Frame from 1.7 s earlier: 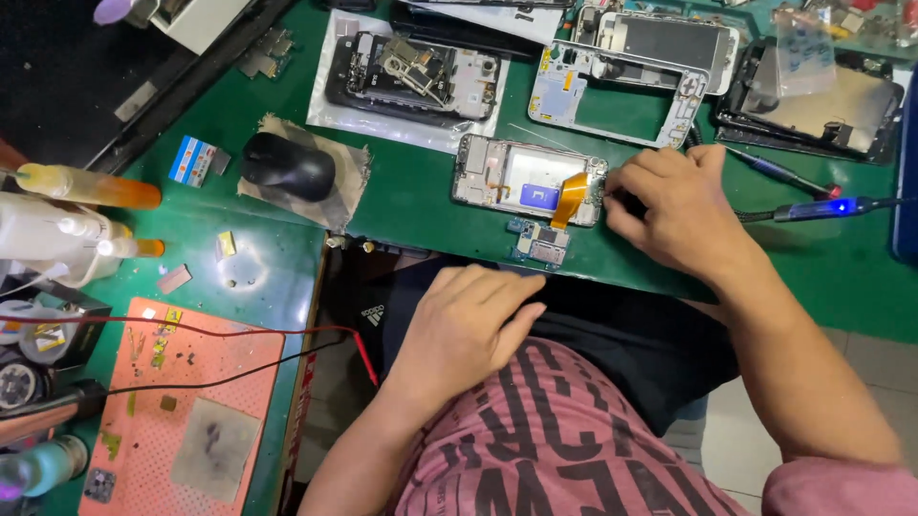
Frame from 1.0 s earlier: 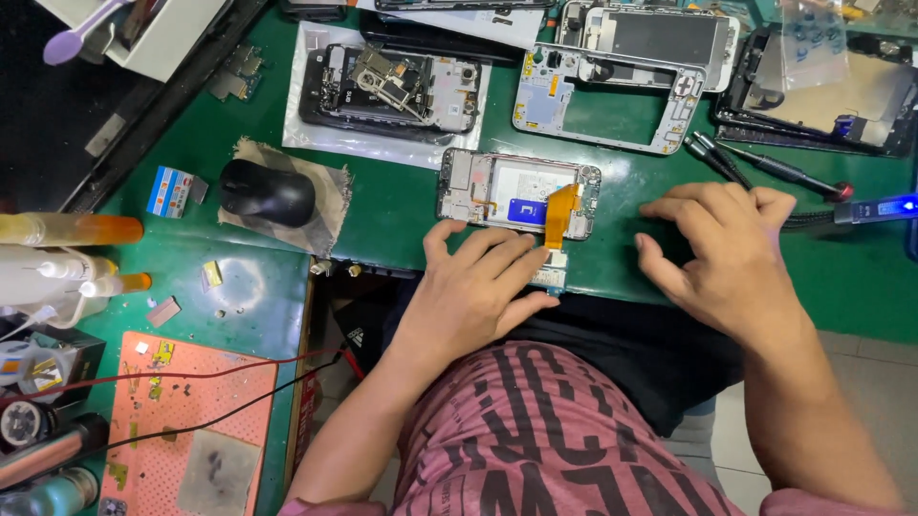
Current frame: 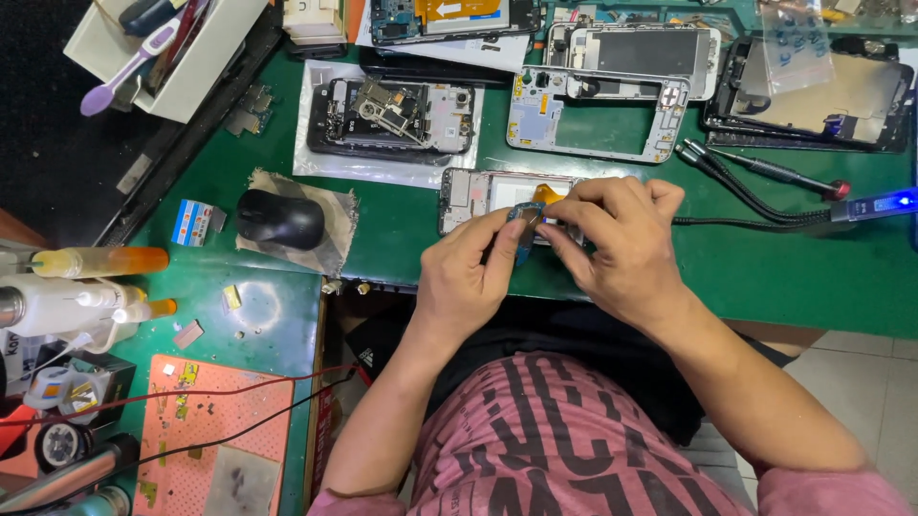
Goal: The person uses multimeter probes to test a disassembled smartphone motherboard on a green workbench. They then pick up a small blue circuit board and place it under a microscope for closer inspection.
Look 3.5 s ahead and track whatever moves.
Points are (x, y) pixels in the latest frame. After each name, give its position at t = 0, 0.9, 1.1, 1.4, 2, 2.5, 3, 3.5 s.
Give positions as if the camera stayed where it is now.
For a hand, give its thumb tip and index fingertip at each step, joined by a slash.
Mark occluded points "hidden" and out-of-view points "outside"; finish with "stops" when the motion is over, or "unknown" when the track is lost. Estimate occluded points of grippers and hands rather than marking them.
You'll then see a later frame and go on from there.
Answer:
small blue circuit board: (525, 226) (433, 246) (429, 245) (427, 250) (461, 260) (525, 266) (535, 240) (502, 298)
phone frame with orange flex cable and blue sticker: (509, 201) (517, 208) (517, 208) (545, 167) (552, 164) (544, 168) stops
red and black probe leads: (244, 404) (244, 404) (244, 404) (244, 404) (244, 404) (244, 404) (235, 382) (217, 298)
left hand: (516, 224)/(522, 217) (396, 241)/(417, 248) (420, 256)/(417, 238) (425, 266)/(420, 243) (444, 282)/(454, 261) (493, 279)/(528, 266) (217, 510)/(214, 511) outside/(169, 463)
right hand: (544, 217)/(548, 209) (549, 251)/(551, 172) (549, 248)/(552, 167) (570, 211)/(594, 133) (580, 214)/(603, 113) (554, 258)/(551, 248) (547, 243)/(546, 250) (497, 341)/(464, 308)

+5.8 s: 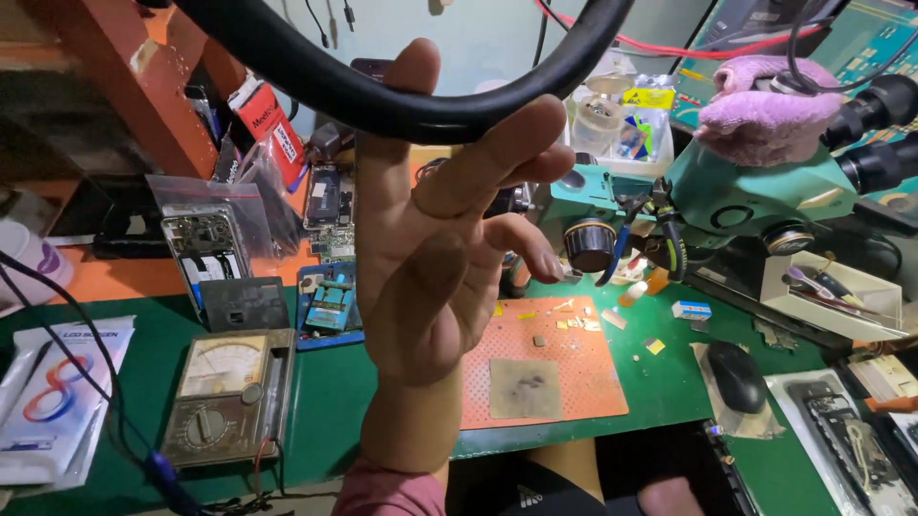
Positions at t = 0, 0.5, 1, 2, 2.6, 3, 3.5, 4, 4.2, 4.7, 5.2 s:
small blue circuit board: hidden outside outside outside (644, 356) (624, 352) (626, 350) (624, 353) (622, 357) (624, 356) (630, 350)
left hand: (447, 237)/(407, 71) (597, 294)/(499, 145) (573, 301)/(581, 273) (610, 359)/(617, 337) (625, 370)/(634, 342) (611, 373)/(615, 336) (612, 374)/(617, 334) (613, 378)/(614, 337) (614, 373)/(618, 331) (612, 372)/(615, 325) (622, 389)/(622, 322)

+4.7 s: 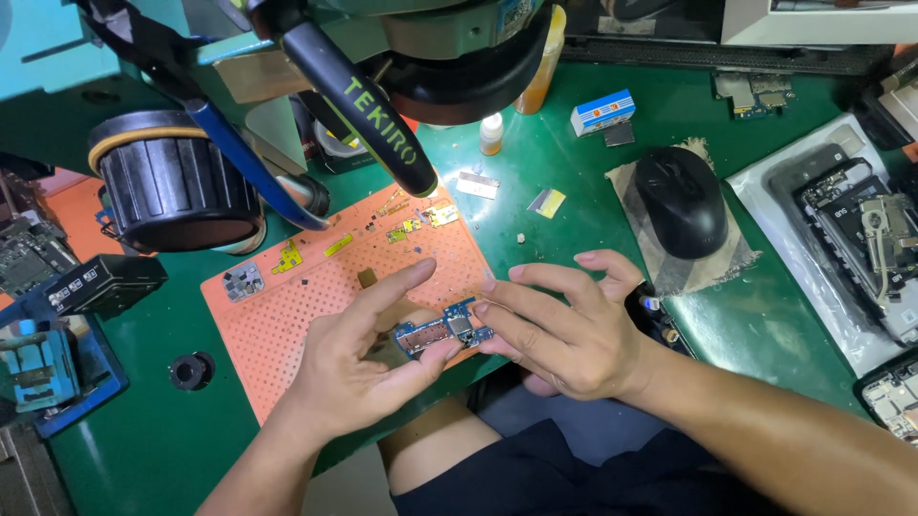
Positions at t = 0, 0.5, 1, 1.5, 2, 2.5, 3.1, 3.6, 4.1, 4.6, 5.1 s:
left hand: (448, 344)/(422, 269) (465, 372)/(423, 268) (457, 354)/(419, 270) (460, 351)/(419, 270) (457, 350)/(419, 271) stops

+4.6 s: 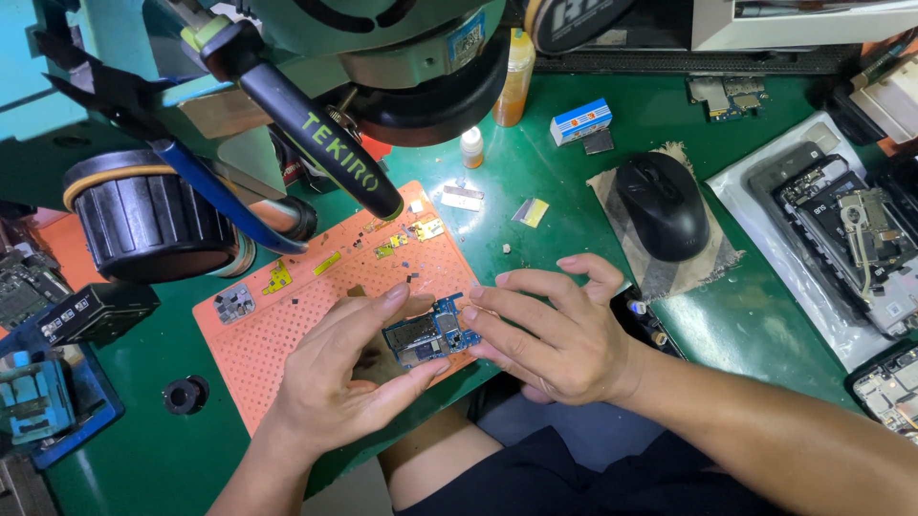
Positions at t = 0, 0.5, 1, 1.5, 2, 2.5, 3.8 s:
small blue circuit board: (432, 333) (432, 333) (420, 334) (413, 322) (416, 323) stops
left hand: (442, 363)/(401, 290) (439, 360)/(401, 293) (427, 357)/(386, 292) (420, 343)/(375, 279) (421, 344)/(376, 279) (424, 346)/(380, 283) (423, 345)/(382, 283)
right hand: (479, 339)/(468, 313) (479, 337)/(467, 311) (632, 231)/(664, 169) (647, 236)/(653, 186) (634, 229)/(639, 188) stops

